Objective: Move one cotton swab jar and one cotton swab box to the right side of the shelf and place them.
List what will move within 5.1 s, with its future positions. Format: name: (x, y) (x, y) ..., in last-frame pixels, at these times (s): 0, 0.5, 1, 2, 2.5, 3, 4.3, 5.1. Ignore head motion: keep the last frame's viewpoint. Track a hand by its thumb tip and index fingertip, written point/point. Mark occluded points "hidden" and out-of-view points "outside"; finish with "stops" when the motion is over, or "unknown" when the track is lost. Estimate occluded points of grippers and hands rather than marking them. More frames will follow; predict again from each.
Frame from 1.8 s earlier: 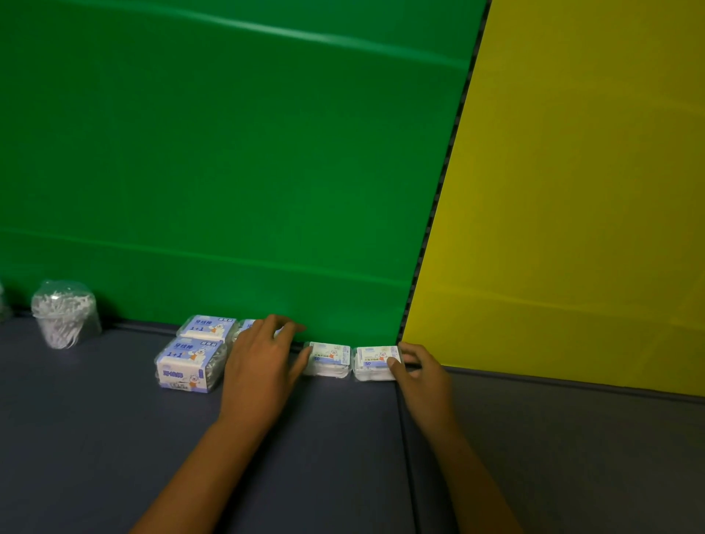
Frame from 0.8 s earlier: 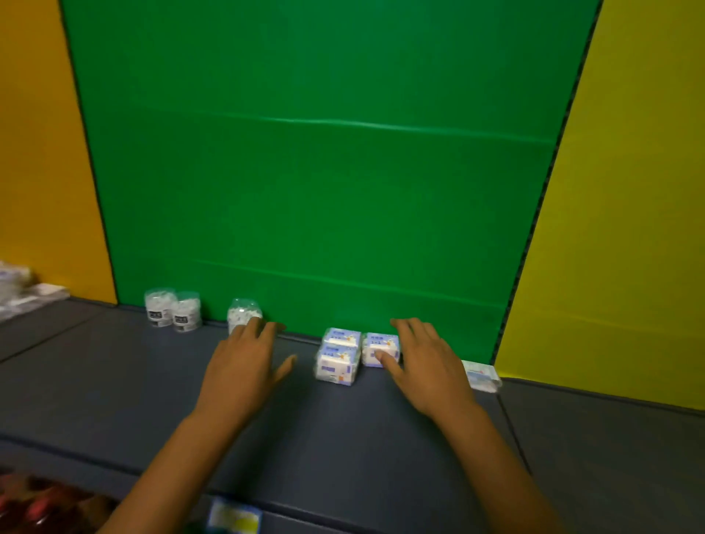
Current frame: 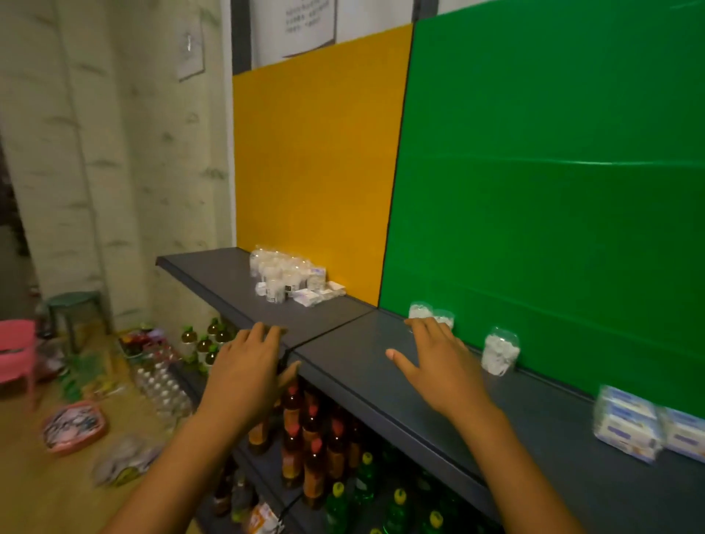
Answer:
black-label cotton swab jar: (275, 290) (275, 290) (275, 290) (276, 281) (262, 263) (274, 263) (393, 316) (404, 321)
thick blue cotton swab box: (316, 277) (316, 277) (316, 277) (316, 277) (311, 273) (322, 266) (430, 308) (443, 308)
left hand: (304, 358)/(289, 322) (264, 290)/(251, 268) (263, 289)/(255, 273) (277, 277)/(275, 263) (263, 256)/(260, 248) (273, 258)/(276, 244) (392, 317)/(388, 297) (400, 319)/(398, 297)
right hand: (388, 345)/(405, 317) (331, 289)/(343, 272) (313, 284)/(324, 272) (313, 276)/(325, 268) (302, 274)/(314, 264) (316, 273)/(327, 258) (431, 326)/(440, 298) (446, 328)/(455, 302)

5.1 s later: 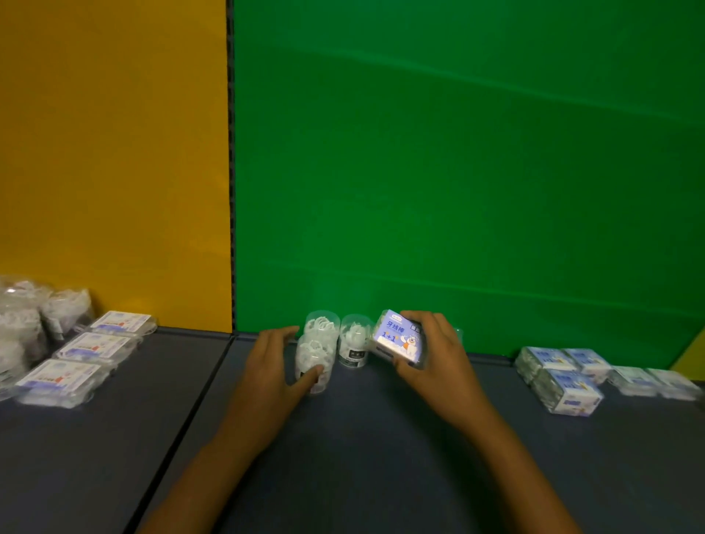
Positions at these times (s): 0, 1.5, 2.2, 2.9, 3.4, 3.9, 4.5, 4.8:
thick blue cotton swab box: (398, 337) (630, 396) (623, 397) (615, 398) stops
left hand: (321, 369)/(297, 327) (583, 404)/(566, 372) (561, 408)/(540, 373) outside unknown
right hand: (399, 360)/(401, 315) (633, 408)/(625, 377) (622, 389)/(614, 358) outside/(380, 449) outside/(51, 522) outside/(31, 331) (49, 358)/(80, 319) (49, 353)/(85, 320)

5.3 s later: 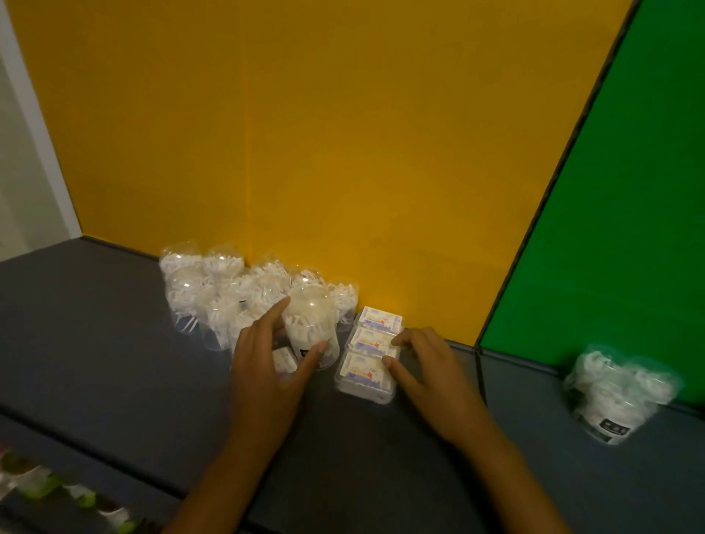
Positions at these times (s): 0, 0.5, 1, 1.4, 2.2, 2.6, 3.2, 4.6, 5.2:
black-label cotton swab jar: (312, 329) (303, 332) (324, 342) (456, 397) outside outside (665, 420) (655, 419) (655, 419)
flat clear cotton swab box: (366, 377) (364, 380) (390, 393) (580, 443) outside outside outside hidden outside
left hand: (325, 344)/(287, 300) (306, 338)/(276, 291) (332, 360)/(314, 307) (479, 435)/(459, 354) outside outside (688, 456)/(677, 403) outside outside
right hand: (385, 358)/(391, 342) (372, 388)/(386, 360) (398, 414)/(418, 382) (618, 476)/(640, 446) outside outside outside unknown

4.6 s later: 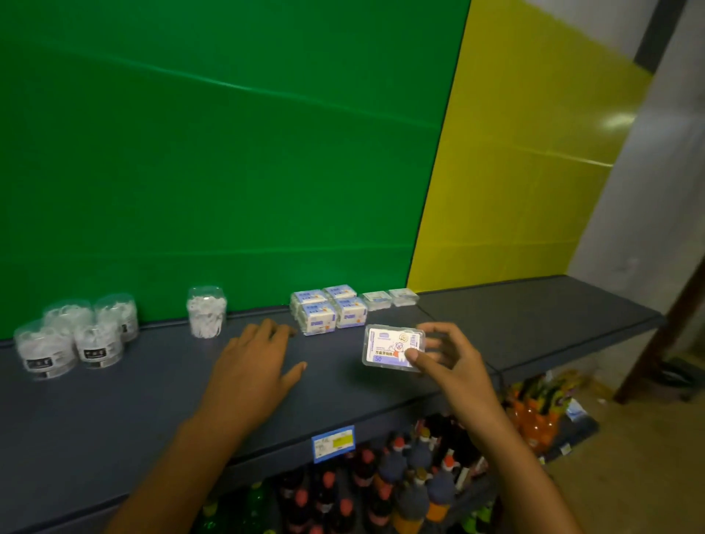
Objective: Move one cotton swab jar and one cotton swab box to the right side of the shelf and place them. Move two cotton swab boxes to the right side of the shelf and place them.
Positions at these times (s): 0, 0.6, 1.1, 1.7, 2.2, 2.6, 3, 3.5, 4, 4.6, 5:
flat clear cotton swab box: (393, 347) (449, 308) (408, 298) (390, 307) stops
left hand: (306, 360)/(294, 330) (382, 308)/(373, 287) (370, 291)/(360, 273) (367, 290)/(356, 276) (366, 289)/(354, 275) (347, 297)/(331, 279) (291, 351)/(254, 318) outside unknown
right hand: (408, 352)/(417, 332) (462, 311)/(464, 295) (416, 296)/(416, 287) (396, 301)/(399, 297) (397, 298)/(403, 295) (389, 287)/(384, 269) (350, 319)/(343, 284) (144, 453)/(138, 350) outside outside outside

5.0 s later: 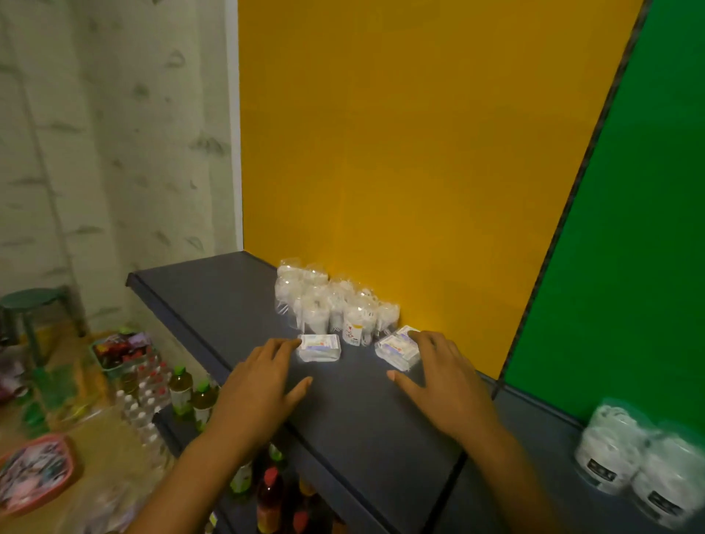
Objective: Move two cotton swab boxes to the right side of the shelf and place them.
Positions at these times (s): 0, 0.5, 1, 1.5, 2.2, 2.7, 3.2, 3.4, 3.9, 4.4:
flat clear cotton swab box: (318, 348) (320, 346) (336, 336) (353, 333) (363, 328) (461, 408) outside outside hidden hidden
flat clear cotton swab box: (397, 351) (397, 351) (397, 351) (398, 351) (429, 358) (696, 525) hidden hidden hidden hidden
left hand: (314, 370)/(302, 329) (311, 345)/(306, 320) (325, 344)/(319, 313) (338, 342)/(335, 312) (344, 338)/(342, 304) (433, 440)/(431, 367) outside unknown
right hand: (388, 365)/(409, 326) (368, 352)/(395, 326) (390, 349)/(413, 327) (392, 357)/(412, 339) (428, 374)/(444, 346) outside unknown

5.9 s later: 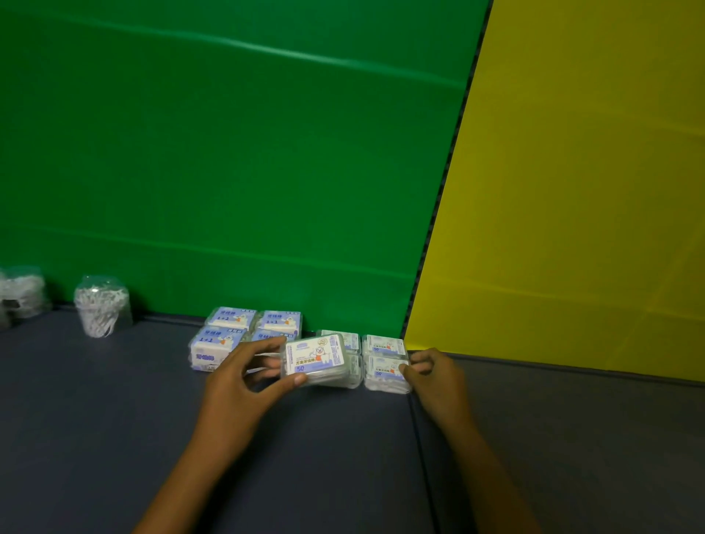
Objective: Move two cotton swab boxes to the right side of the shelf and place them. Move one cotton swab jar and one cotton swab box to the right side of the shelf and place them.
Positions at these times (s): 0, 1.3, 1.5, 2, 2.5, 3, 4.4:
flat clear cotton swab box: (314, 358) (333, 400) (333, 400) (333, 400) hidden hidden hidden
left hand: (301, 382)/(288, 341) (268, 373)/(262, 343) (174, 358)/(158, 311) outside outside outside outside
right hand: (402, 365)/(411, 362) (347, 341)/(365, 314) (271, 333)/(299, 298) outside outside outside outside

